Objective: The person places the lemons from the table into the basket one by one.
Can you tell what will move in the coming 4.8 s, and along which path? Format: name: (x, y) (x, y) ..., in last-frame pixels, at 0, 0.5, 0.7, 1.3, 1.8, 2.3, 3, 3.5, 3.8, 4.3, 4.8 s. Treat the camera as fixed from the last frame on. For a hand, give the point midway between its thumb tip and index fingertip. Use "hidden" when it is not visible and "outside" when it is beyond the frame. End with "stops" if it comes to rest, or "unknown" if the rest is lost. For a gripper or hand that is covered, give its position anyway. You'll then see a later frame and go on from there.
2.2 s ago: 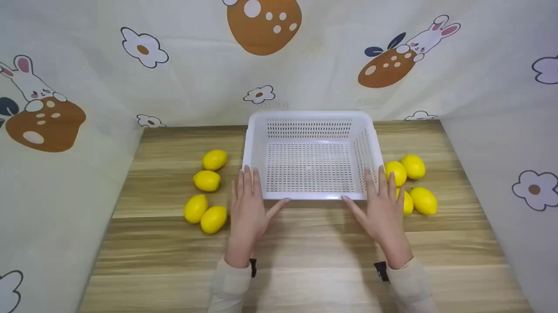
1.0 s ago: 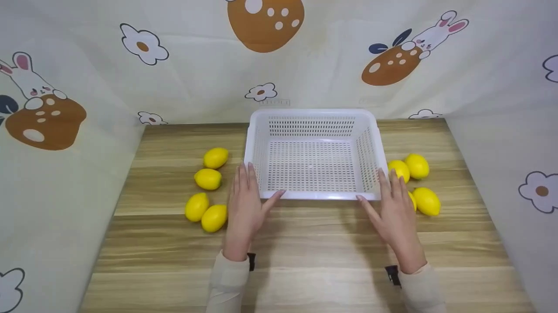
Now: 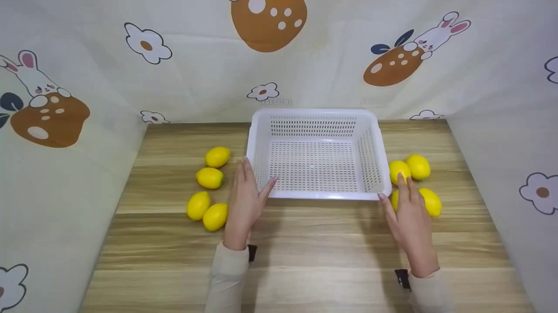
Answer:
left hand: (257, 170) (256, 168) (254, 167) (248, 165) stops
right hand: (387, 186) (394, 188) (394, 189) (398, 191) (398, 196) (397, 200) stops

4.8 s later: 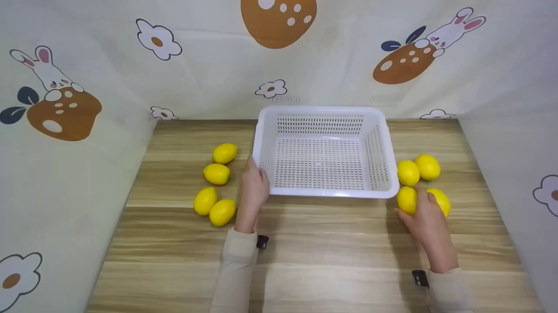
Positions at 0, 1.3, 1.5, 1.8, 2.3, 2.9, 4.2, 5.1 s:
yellow lemon: (407, 201) (415, 190) (414, 187) (411, 183) (410, 175) (400, 168) (383, 158) (370, 153)
right hand: (403, 201) (411, 191) (409, 189) (405, 184) (405, 177) (393, 170) (376, 159) (364, 155)

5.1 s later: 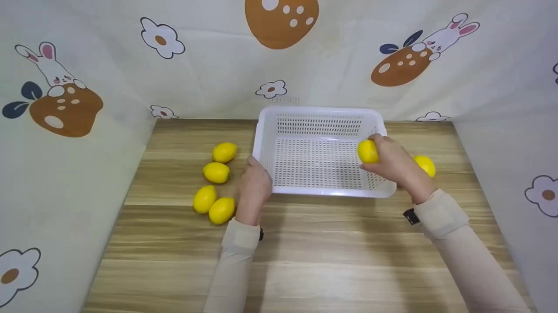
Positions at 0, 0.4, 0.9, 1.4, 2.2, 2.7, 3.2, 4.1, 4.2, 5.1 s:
yellow lemon: (369, 152) (365, 151) (364, 152) (326, 146) stops
right hand: (362, 155) (358, 154) (357, 154) (358, 154) (368, 163) (380, 169) (386, 174) (399, 186) (400, 187) (414, 203)

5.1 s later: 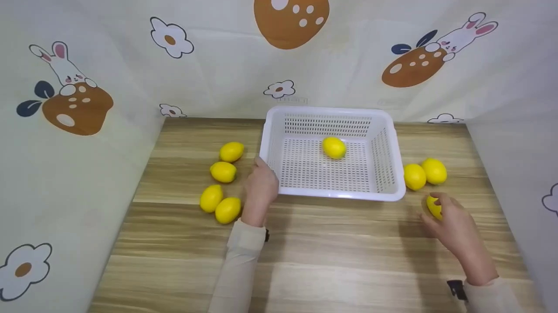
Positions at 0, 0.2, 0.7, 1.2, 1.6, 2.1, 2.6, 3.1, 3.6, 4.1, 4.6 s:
right hand: (423, 208) (428, 210) (441, 212) (443, 210) (441, 205) (434, 202) (432, 203) (432, 203) (433, 205) (435, 205) (435, 200)

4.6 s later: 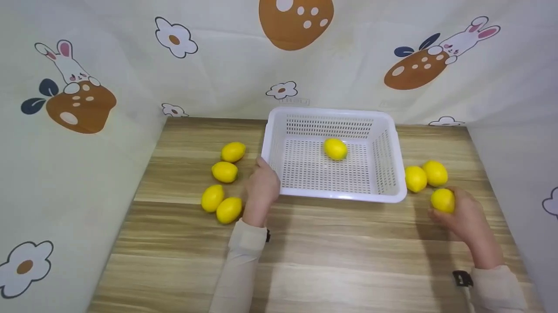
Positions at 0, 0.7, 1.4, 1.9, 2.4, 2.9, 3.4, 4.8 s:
yellow lemon: (444, 201) (443, 196) (440, 189) (432, 182) (426, 176) (422, 172) (413, 168) (393, 160)
right hand: (436, 202) (438, 198) (432, 190) (425, 184) (417, 178) (411, 173) (404, 169) (381, 159)

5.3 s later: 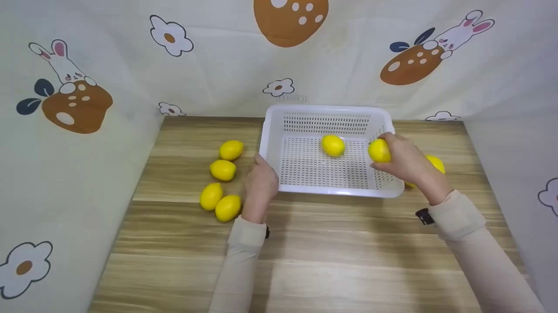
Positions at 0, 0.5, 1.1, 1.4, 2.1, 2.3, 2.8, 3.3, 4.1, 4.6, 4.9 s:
yellow lemon: (380, 151) (378, 155) (307, 170) stops
right hand: (372, 155) (370, 158) (371, 157) (373, 158) (392, 163) (398, 164) (410, 168) (413, 171) (411, 171) stops

